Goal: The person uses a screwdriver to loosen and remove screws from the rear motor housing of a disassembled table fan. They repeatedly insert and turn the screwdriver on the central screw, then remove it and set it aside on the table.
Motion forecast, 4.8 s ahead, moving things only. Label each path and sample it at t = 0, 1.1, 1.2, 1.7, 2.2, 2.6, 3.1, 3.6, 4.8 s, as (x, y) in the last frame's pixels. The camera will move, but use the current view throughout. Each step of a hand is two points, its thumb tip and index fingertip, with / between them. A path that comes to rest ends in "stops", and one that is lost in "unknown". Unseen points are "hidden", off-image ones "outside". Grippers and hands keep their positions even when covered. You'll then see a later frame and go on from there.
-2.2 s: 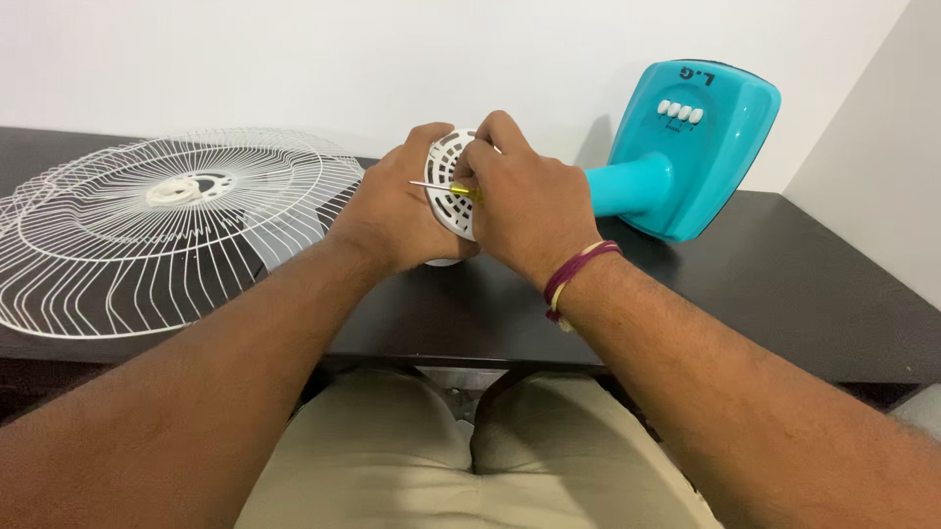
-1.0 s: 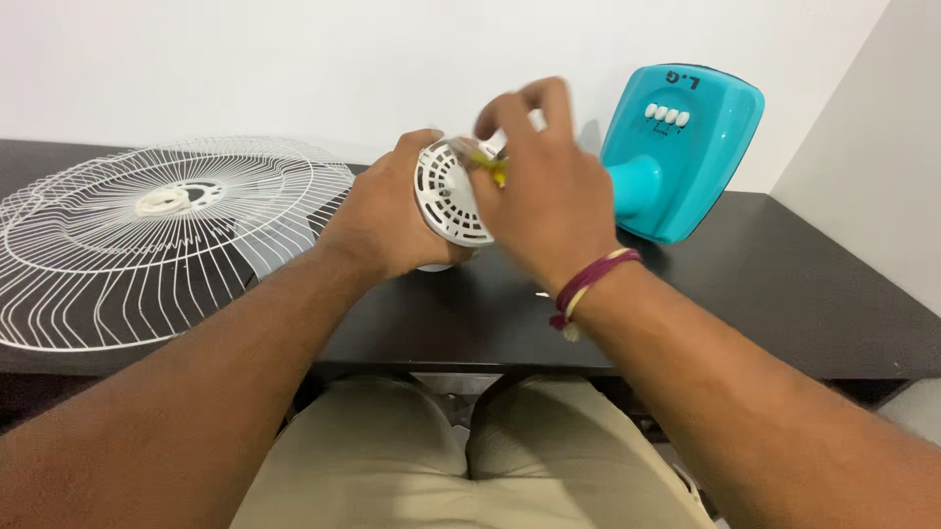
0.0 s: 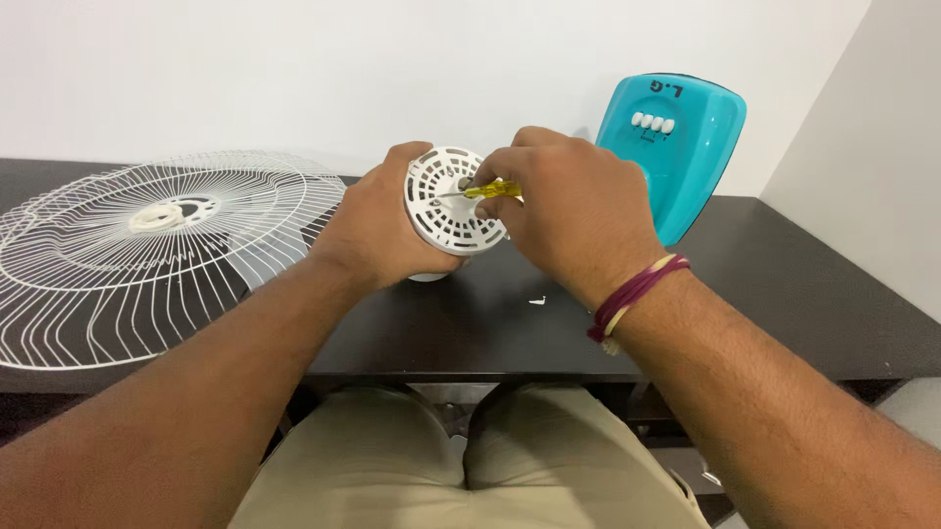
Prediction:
yellow-handled screwdriver: (491, 190) (461, 176) (464, 168) (473, 158) (466, 153) (471, 157) (460, 175) (460, 175) (470, 164)
right hand: (485, 203)/(485, 182) (457, 161)/(466, 145) (479, 172)/(466, 142) (470, 162)/(478, 121) (444, 146)/(465, 128) (443, 156)/(486, 139) (451, 144)/(506, 162) (447, 159)/(477, 156) (468, 173)/(489, 139)

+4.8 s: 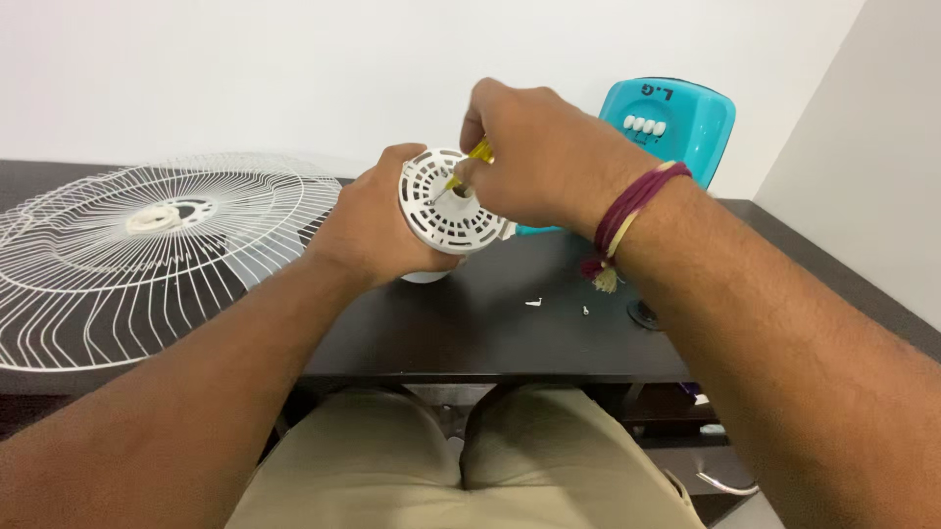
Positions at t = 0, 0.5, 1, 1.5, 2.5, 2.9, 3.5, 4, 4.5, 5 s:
yellow-handled screwdriver: (470, 165) (464, 176) (460, 174) (455, 178) (464, 153) (449, 175) (447, 180) (442, 186) (439, 189) (455, 165)
right hand: (468, 173)/(489, 140) (452, 134)/(521, 154) (448, 154)/(498, 142) (450, 139)/(504, 151) (463, 168)/(470, 147) (454, 159)/(473, 144) (443, 161)/(471, 142) (457, 185)/(475, 163) (449, 183)/(483, 164) (468, 185)/(469, 172)

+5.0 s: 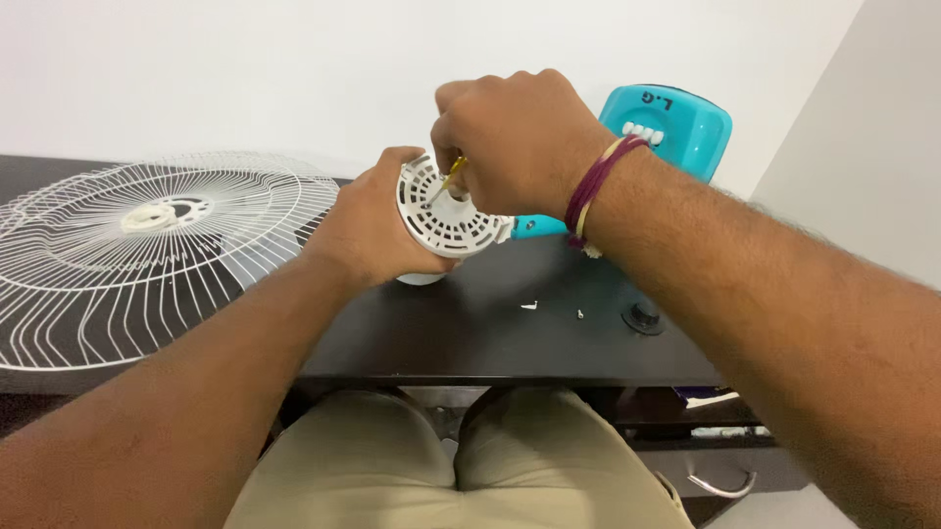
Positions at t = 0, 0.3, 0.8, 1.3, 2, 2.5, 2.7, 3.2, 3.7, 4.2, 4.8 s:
yellow-handled screwdriver: (456, 168) (461, 167) (441, 190) (467, 167) (498, 176) (490, 182) (490, 183) (487, 181) (470, 176) (456, 163) (449, 172)
right hand: (469, 187)/(470, 174) (459, 190)/(473, 176) (458, 180)/(486, 163) (458, 183)/(458, 165) (489, 181)/(503, 165) (487, 191)/(491, 174) (484, 187)/(485, 171) (482, 184)/(481, 174) (483, 178)/(470, 153) (472, 166)/(459, 158) (459, 170)/(465, 160)

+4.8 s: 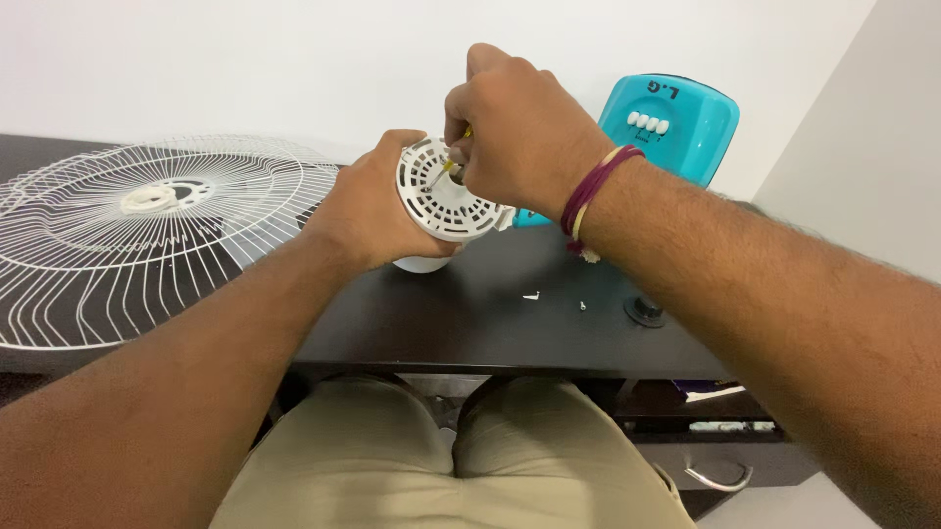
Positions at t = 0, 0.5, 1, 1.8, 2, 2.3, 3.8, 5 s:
yellow-handled screwdriver: (453, 159) (451, 161) (455, 162) (453, 147) (452, 146) (438, 172) (580, 242) (578, 277)
right hand: (463, 157)/(469, 147) (463, 149)/(470, 136) (467, 155)/(465, 143) (450, 166)/(460, 152) (448, 167)/(459, 150) (448, 163)/(458, 148) (583, 257)/(574, 253) (582, 289)/(588, 290)

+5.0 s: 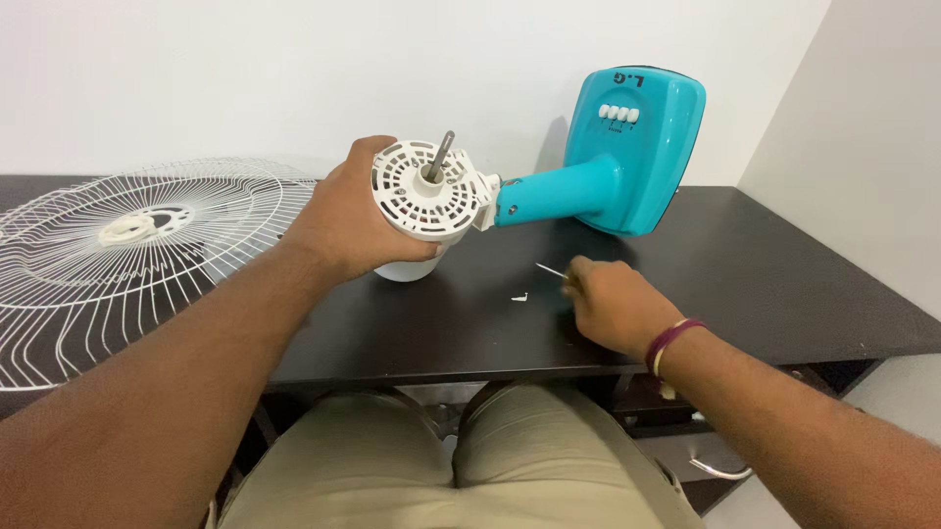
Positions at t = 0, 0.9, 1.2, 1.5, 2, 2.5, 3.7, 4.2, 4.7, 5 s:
yellow-handled screwdriver: (565, 276) (484, 190) (485, 188) (481, 187) (479, 185) (480, 182) (455, 194) (456, 203) (452, 213) (442, 234)
right hand: (568, 289)/(575, 289) (450, 215)/(461, 208) (448, 207)/(455, 205) (445, 210)/(450, 205) (442, 213)/(451, 210) (438, 211)/(455, 210) (446, 204)/(457, 198) (442, 206)/(453, 200) stops

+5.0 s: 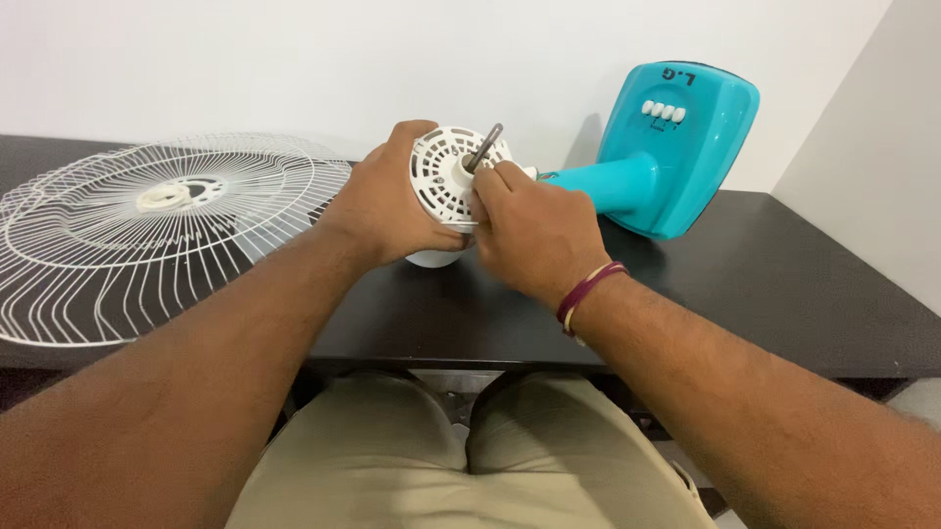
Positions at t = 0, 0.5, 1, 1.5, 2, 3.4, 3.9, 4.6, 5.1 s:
yellow-handled screwdriver: (473, 223) (472, 209) (485, 214) (477, 204) (480, 210) hidden (555, 194) (532, 188) (502, 131)
left hand: (473, 248)/(429, 129) (471, 245)/(431, 131) (471, 245)/(429, 128) (472, 246)/(428, 132) (472, 246)/(430, 130) (468, 249)/(449, 126) (471, 238)/(449, 138) stops
right hand: (478, 202)/(486, 196) (481, 201)/(493, 196) (477, 209)/(485, 195) (474, 194)/(490, 189) (484, 206)/(490, 196) (544, 199)/(551, 195) (537, 203)/(545, 184) (519, 199)/(525, 175) (471, 149)/(503, 117)

